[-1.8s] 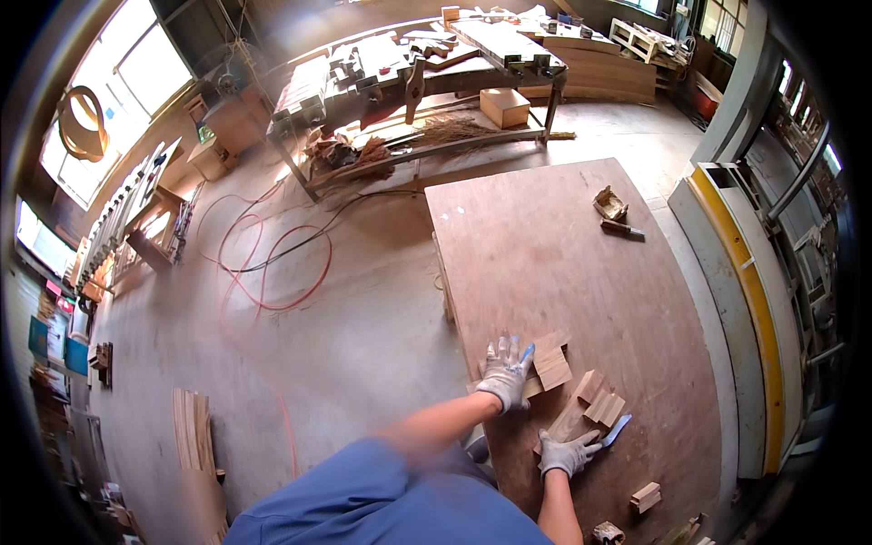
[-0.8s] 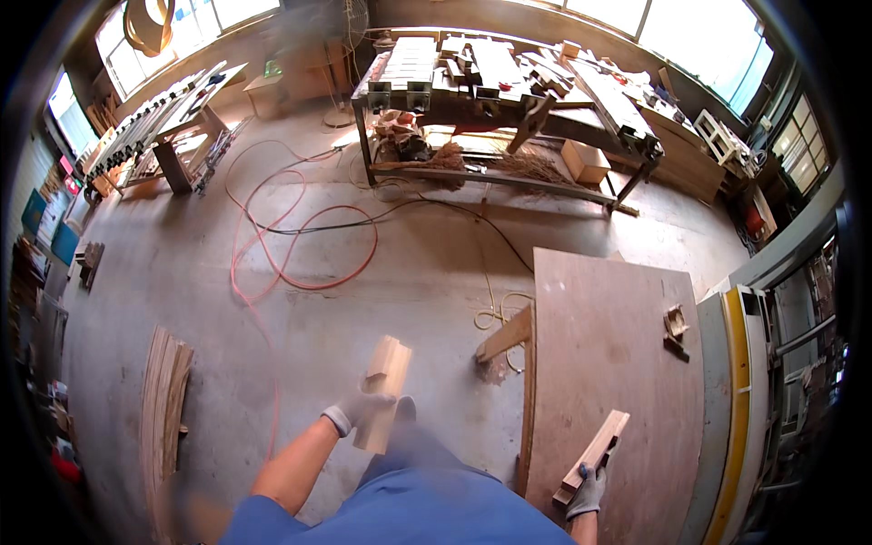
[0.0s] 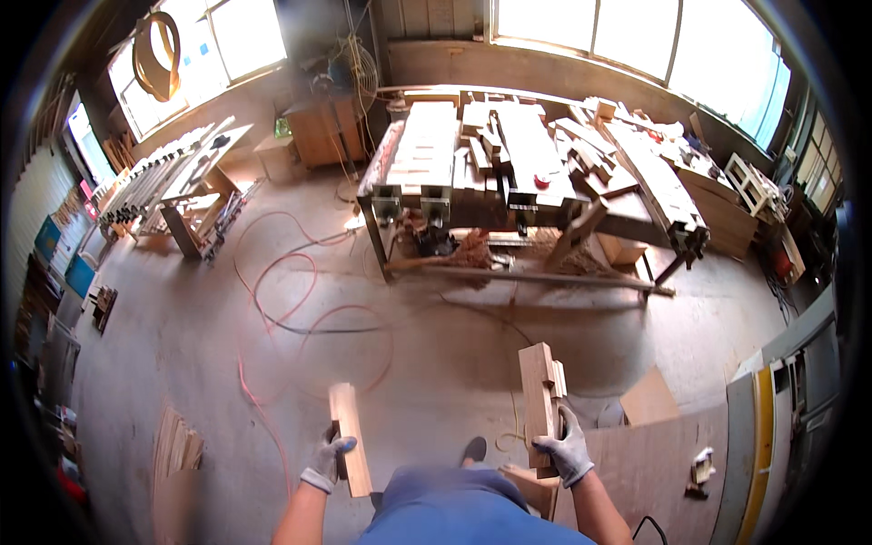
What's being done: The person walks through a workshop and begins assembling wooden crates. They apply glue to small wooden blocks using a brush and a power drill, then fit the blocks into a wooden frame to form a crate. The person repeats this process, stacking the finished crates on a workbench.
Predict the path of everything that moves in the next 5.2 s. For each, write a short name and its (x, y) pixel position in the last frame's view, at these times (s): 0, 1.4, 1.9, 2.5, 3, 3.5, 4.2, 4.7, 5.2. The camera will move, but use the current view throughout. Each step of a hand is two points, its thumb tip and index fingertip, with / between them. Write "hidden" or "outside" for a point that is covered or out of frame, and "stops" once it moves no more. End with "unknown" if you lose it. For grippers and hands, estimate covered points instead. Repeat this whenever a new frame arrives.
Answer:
bunch of wooden blocks with a broad plank: (349, 439) (405, 180) (434, 161) (538, 135) (547, 151) (537, 155) stops
bunch of wooden blocks with short offcuts: (541, 403) (533, 138) (526, 151) (521, 144) stops
wooden two-handled wrench with a centre hole: hidden hidden hidden (594, 209) (594, 209) (587, 234) (574, 263) (458, 232) (444, 252)
left hand: (352, 443)/(346, 422) (404, 177)/(401, 179) (438, 154)/(430, 161) (537, 151)/(527, 127) (542, 166)/(542, 145) (511, 128)/(505, 123) (468, 218)/(467, 213) (429, 266)/(431, 254) (403, 258)/(404, 255)
right hand: (534, 441)/(560, 409) (530, 153)/(553, 140) (523, 169)/(543, 154) (544, 174)/(550, 169) (554, 194)/(560, 190) (594, 241)/(608, 236) (593, 254)/(602, 251) (496, 217)/(501, 216) (490, 265)/(486, 259)

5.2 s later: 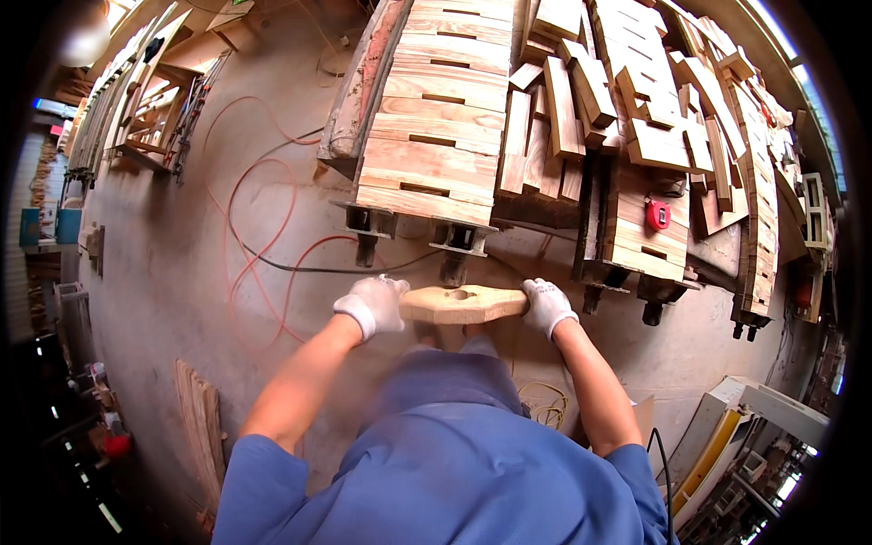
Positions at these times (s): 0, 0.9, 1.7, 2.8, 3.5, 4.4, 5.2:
wooden two-handled wrench with a centre hole: (463, 302) (455, 283) (452, 346) (479, 347) (476, 350) (472, 337) (392, 285)
left hand: (397, 320)/(399, 296) (392, 299)/(395, 275) (437, 290)/(423, 279) (444, 266)/(461, 269) (446, 264)/(461, 268) (446, 270)/(462, 269) (360, 285)/(361, 260)
right hand: (528, 312)/(525, 295) (525, 283)/(521, 268) (494, 358)/(501, 339) (511, 373)/(522, 358) (507, 374)/(517, 360) (500, 360)/(505, 342) (425, 315)/(426, 273)

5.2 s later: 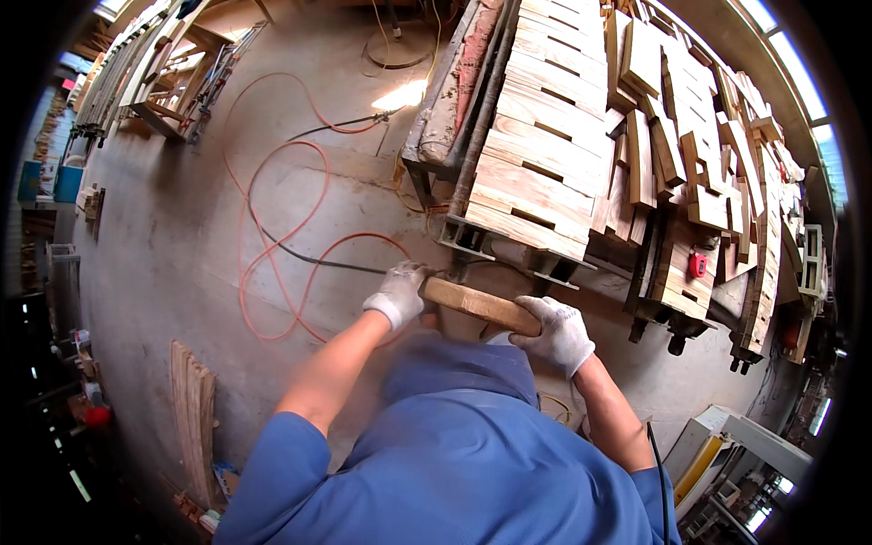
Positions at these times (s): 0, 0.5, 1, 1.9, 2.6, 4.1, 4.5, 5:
wooden two-handled wrench with a centre hole: (477, 305) (467, 299) (471, 288) (473, 288) (457, 284) (418, 292) (454, 257) (559, 174)
left hand: (425, 296)/(429, 272) (414, 291)/(417, 268) (420, 268)/(430, 250) (446, 278)/(451, 261) (481, 290)/(487, 282) (407, 286)/(401, 276) (403, 276)/(410, 266) (442, 265)/(460, 272)
right hand: (516, 339)/(520, 299) (510, 336)/(514, 296) (509, 323)/(517, 288) (500, 321)/(511, 292) (384, 281)/(396, 267) (471, 334)/(477, 311) (506, 330)/(514, 301) (558, 258)/(574, 247)

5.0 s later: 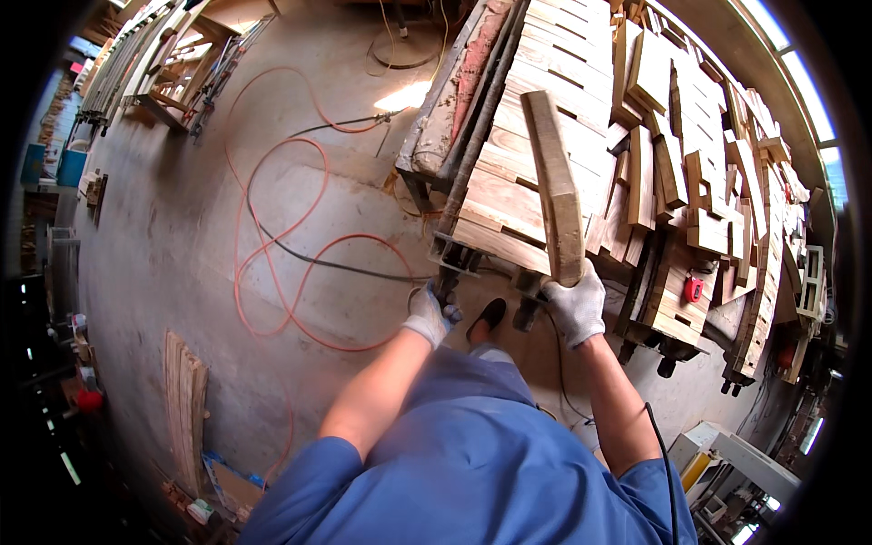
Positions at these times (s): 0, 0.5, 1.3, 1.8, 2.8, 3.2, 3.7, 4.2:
wooden two-handled wrench with a centre hole: (556, 191) (562, 191) (566, 193) (569, 195) (499, 399) (497, 384) (428, 362) (450, 375)
left hand: (433, 274)/(451, 283) (440, 277)/(454, 281) (447, 286)/(441, 277) (438, 270)/(444, 278) (427, 222)/(426, 201) (474, 242)/(476, 233) (483, 248)/(484, 239) (482, 247)/(483, 238)

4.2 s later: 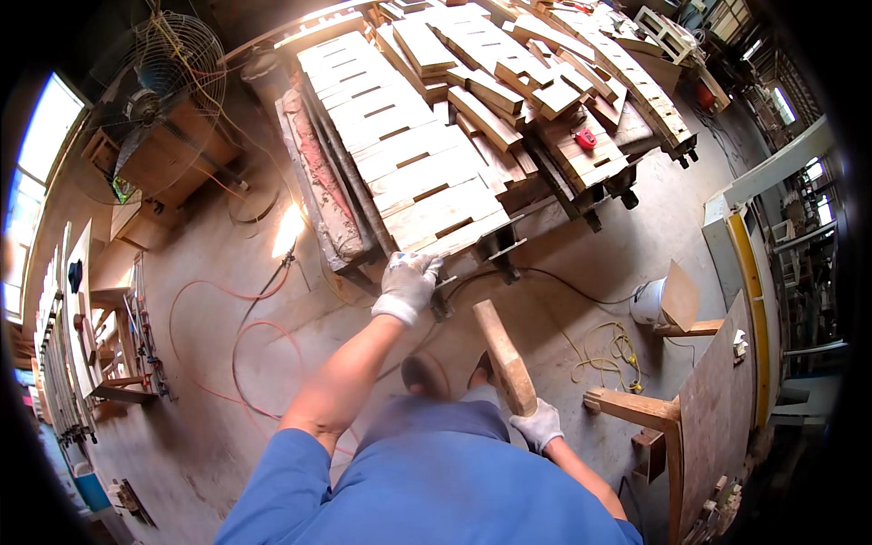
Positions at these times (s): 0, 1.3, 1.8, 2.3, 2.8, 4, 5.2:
wooden two-handled wrench with a centre hole: (508, 361) (598, 249) (617, 152) (604, 159) stops
slotted glued wooden block: (454, 229) (454, 229) (454, 229) (454, 229) (456, 237) (429, 192) (445, 230)
left hand: (437, 264)/(432, 259) (440, 268)/(436, 265) (425, 274)/(423, 275) (429, 271)/(425, 274) (412, 268)/(393, 263) (393, 216)/(370, 216) (387, 242)/(385, 245)
right hand: (513, 418)/(525, 411) (573, 296)/(577, 297) (607, 169)/(604, 183) (607, 176)/(609, 194) (506, 211)/(509, 212) (474, 180)/(485, 177) (475, 197)/(486, 207)

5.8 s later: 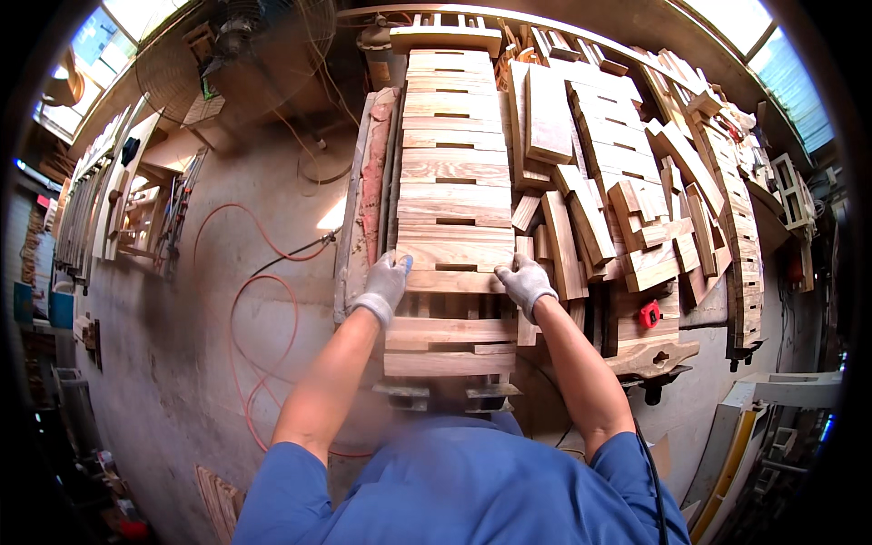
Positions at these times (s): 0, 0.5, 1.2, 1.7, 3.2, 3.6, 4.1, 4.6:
slotted glued wooden block: (450, 346) (450, 346) hidden hidden (658, 366) (719, 290) hidden hidden
slotted glued wooden block: (455, 266) (453, 268) (453, 349) (449, 347) (704, 342) (749, 281) hidden hidden
left hand: (407, 258)/(403, 252) (405, 263)/(396, 256) (393, 354)/(386, 339) (371, 318)/(390, 319) (660, 327)/(659, 311) (747, 236)/(735, 229) (668, 204)/(644, 176) (637, 230)/(632, 197)
right hand: (499, 269)/(511, 268) (499, 274)/(510, 279) (502, 360)/(519, 348) (501, 322)/(501, 327) (713, 347)/(704, 330) (750, 314)/(742, 303) (705, 285)/(707, 279) (651, 295)/(639, 290)

